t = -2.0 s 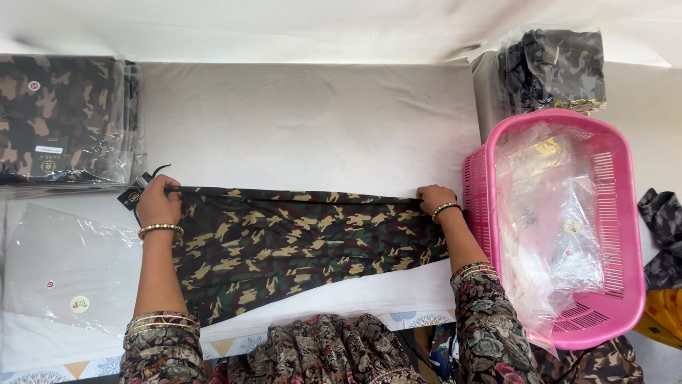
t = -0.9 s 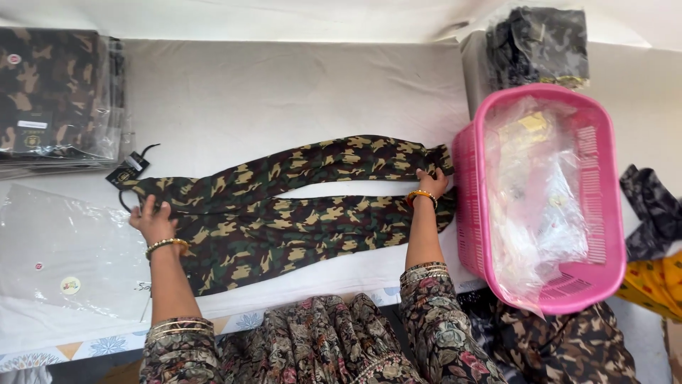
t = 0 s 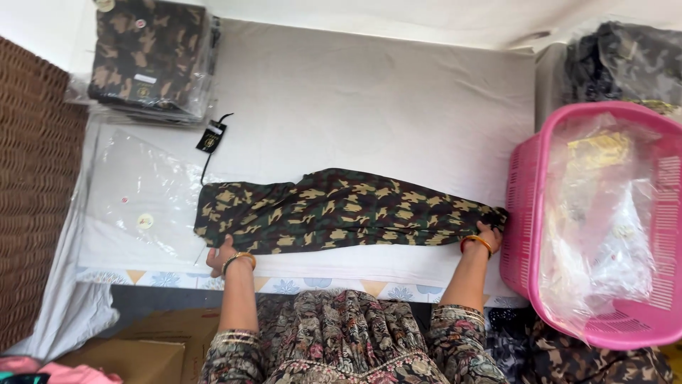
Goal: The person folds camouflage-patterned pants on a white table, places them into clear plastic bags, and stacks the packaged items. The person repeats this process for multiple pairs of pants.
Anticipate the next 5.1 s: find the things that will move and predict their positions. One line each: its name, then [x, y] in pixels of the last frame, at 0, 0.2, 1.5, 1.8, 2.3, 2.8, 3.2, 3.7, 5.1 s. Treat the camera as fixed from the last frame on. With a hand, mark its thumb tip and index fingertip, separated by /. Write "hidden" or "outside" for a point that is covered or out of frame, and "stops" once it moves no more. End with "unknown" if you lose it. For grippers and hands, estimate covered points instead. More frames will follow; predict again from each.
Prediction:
green camouflage pants: [341, 210] [343, 210] [314, 189] [321, 186] [326, 181] [303, 181] [282, 183] [295, 183] [343, 189]
left hand: [228, 236]/[220, 244] [226, 227]/[216, 242] [184, 205]/[184, 210] [195, 208]/[191, 219] [276, 185]/[275, 177] [327, 173]/[328, 163] [295, 183]/[290, 181] [311, 192]/[305, 183] [261, 199]/[243, 198]
right hand: [479, 222]/[497, 224] [483, 220]/[497, 223] [478, 203]/[486, 198] [469, 191]/[485, 187] [472, 187]/[497, 184] [422, 178]/[431, 170] [381, 192]/[390, 179] [395, 185]/[400, 182] [367, 218]/[366, 202]

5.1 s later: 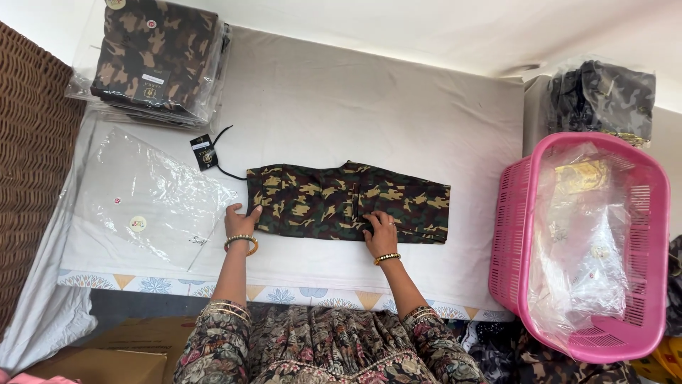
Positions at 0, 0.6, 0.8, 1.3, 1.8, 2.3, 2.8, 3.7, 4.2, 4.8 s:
green camouflage pants: [343, 203] [342, 205] [340, 208] [344, 201] [347, 200] [349, 201] [347, 202] [342, 205] [326, 204] [300, 199]
left hand: [261, 209]/[241, 208] [289, 211]/[285, 194] [317, 212]/[320, 195] [222, 179]/[220, 171] [207, 158]/[201, 158] [252, 185]/[246, 181] [249, 196]/[242, 198] [240, 191]/[238, 198] [237, 189]/[232, 190] [241, 192]/[236, 192]
right hand: [366, 232]/[365, 217] [364, 228]/[363, 214] [343, 212]/[345, 193] [334, 208]/[341, 186] [337, 227]/[340, 207] [416, 209]/[435, 204] [405, 207]/[413, 202] [425, 217]/[444, 211] [370, 210]/[377, 202] [290, 224]/[291, 214]

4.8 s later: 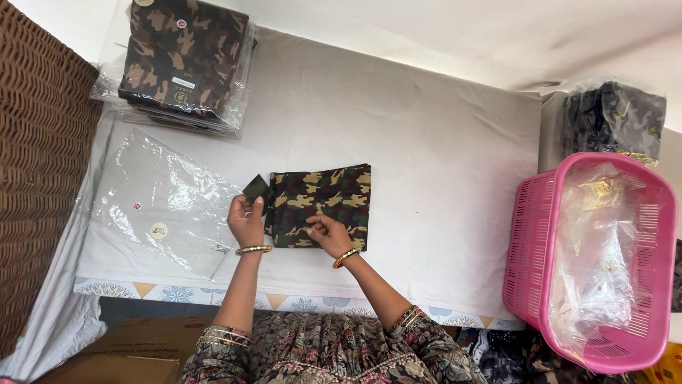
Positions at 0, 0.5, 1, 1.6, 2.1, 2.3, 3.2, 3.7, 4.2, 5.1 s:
green camouflage pants: [321, 207] [322, 206] [320, 204] [319, 204] [320, 203] [336, 205] [341, 216] [346, 211] [347, 212] [353, 205]
left hand: [262, 199]/[257, 199] [304, 227]/[305, 218] [280, 209]/[266, 195] [274, 208]/[265, 185] [296, 188]/[293, 165] [302, 214]/[293, 193] [321, 235]/[308, 221] [321, 234]/[312, 229] [323, 235]/[315, 229] [307, 258]/[313, 251]
right hand: [309, 232]/[309, 221] [325, 207]/[326, 204] [329, 204]/[330, 205] [338, 207]/[343, 205] [351, 230]/[368, 217] [378, 206]/[388, 195] [360, 242]/[365, 229] [408, 234]/[413, 221] [367, 227]/[367, 220] [349, 235]/[373, 203]

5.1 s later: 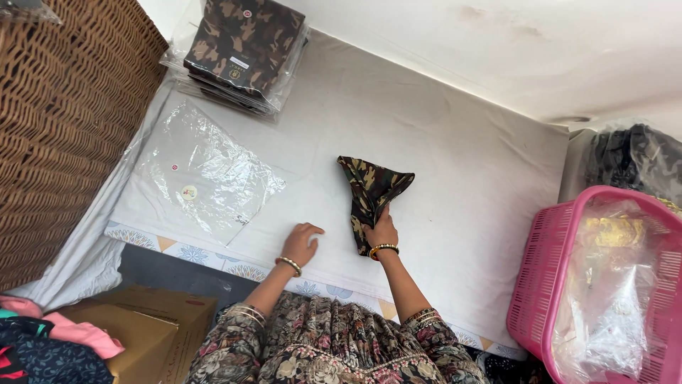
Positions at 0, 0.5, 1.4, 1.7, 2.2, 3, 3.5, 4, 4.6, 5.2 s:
green camouflage pants: [371, 198] [371, 200] [364, 211] [360, 209] [362, 208] [365, 206] [368, 208] [367, 210] [365, 209] [376, 222]
clear plastic bag: hidden hidden hidden hidden [603, 267] [470, 177] [405, 160] [405, 164] [407, 159] [408, 156]
left hand: [318, 242]/[324, 235] [350, 218]/[351, 215] [355, 238]/[338, 220] [347, 239]/[335, 223] [345, 234]/[334, 222] [357, 237]/[336, 204] [345, 226]/[365, 218] [328, 234]/[330, 223] [364, 245]/[347, 222] [365, 193]/[373, 196]
right hand: [362, 227]/[391, 201] [373, 229]/[399, 201] [554, 279]/[551, 275] [541, 275]/[552, 264] [594, 279]/[614, 284] [448, 197]/[441, 200] [430, 206]/[428, 206] [413, 233]/[419, 229] [371, 234]/[382, 217] [383, 255]/[393, 227]

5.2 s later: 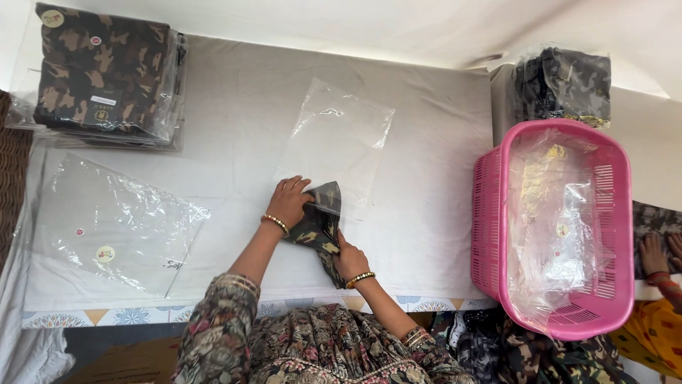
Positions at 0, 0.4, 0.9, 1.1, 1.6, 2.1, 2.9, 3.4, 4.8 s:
green camouflage pants: [322, 227] [361, 265] [361, 250] [358, 256] [338, 265] [326, 241] [333, 225] [330, 215] [337, 201]
clear plastic bag: [335, 149] [333, 135] [326, 141] [326, 138] [321, 140] [322, 148] [282, 159] [312, 170] [329, 205]
left hand: [299, 204]/[308, 204] [297, 199]/[316, 187] [311, 198]/[313, 185] [308, 199]/[317, 183] [303, 189]/[315, 179] [314, 189]/[317, 191] [313, 207]/[328, 190] [332, 233]/[350, 220] [337, 271]/[357, 249]
right hand: [337, 258]/[341, 226] [388, 289]/[386, 259] [386, 283]/[390, 252] [380, 287]/[383, 256] [366, 296]/[366, 262] [359, 260]/[351, 229] [354, 255]/[347, 225] [352, 244]/[348, 218] [305, 223]/[300, 202]

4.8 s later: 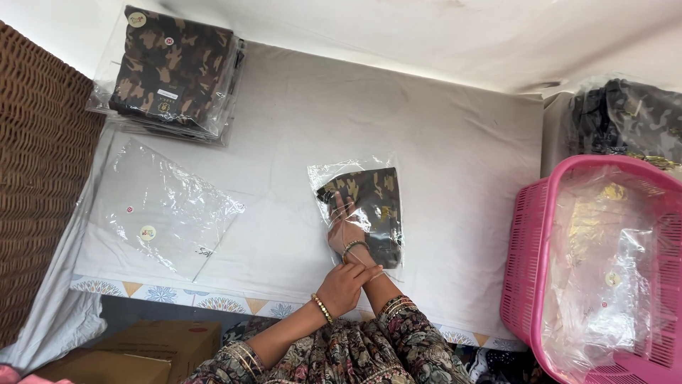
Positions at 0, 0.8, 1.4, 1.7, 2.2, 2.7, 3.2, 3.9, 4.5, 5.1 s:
green camouflage pants: [368, 213] [363, 213] [364, 209] [366, 210] [365, 207] [365, 208] [363, 208] [362, 200] [360, 210] [358, 205]
left hand: [357, 284]/[380, 265] [361, 284]/[381, 268] [360, 284]/[381, 264] [360, 283]/[379, 262] [360, 282]/[379, 261] [362, 281]/[381, 261] [361, 280]/[380, 259] [338, 295]/[350, 288] [338, 286]/[350, 272] [337, 291]/[348, 276]
right hand: [333, 229]/[331, 208] [332, 214]/[331, 195] [324, 215]/[319, 194] [329, 209]/[327, 187] [326, 205]/[323, 188] [337, 193]/[330, 178] [336, 201]/[325, 183] [358, 264]/[360, 246] [374, 277]/[394, 257] [357, 255]/[369, 243]

